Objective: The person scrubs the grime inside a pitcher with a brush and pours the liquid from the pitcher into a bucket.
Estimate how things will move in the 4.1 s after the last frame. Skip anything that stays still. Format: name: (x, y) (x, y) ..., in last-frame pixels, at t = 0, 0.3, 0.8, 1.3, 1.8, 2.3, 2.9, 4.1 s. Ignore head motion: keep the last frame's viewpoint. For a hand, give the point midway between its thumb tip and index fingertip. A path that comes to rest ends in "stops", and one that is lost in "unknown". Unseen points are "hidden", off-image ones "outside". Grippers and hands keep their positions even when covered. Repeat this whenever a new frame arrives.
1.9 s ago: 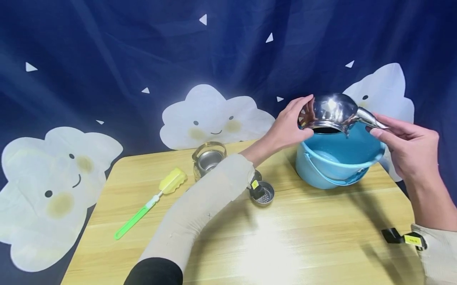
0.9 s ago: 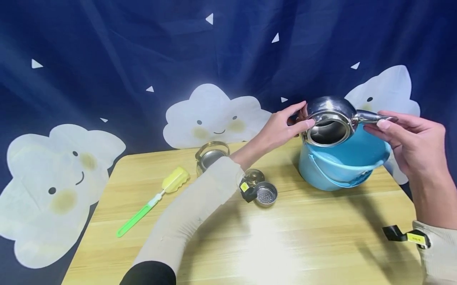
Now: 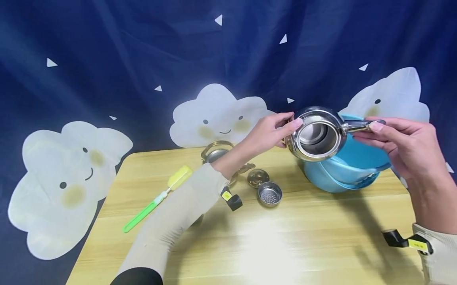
silver metal teapot: (318, 134) (307, 140) (284, 150) (256, 164) (237, 179) (230, 192) (231, 199) (231, 203)
left hand: (298, 117) (289, 124) (268, 134) (237, 149) (219, 165) (215, 178) (218, 186) (217, 191)
right hand: (371, 123) (357, 127) (331, 138) (293, 151) (271, 164) (260, 177) (261, 184) (259, 189)

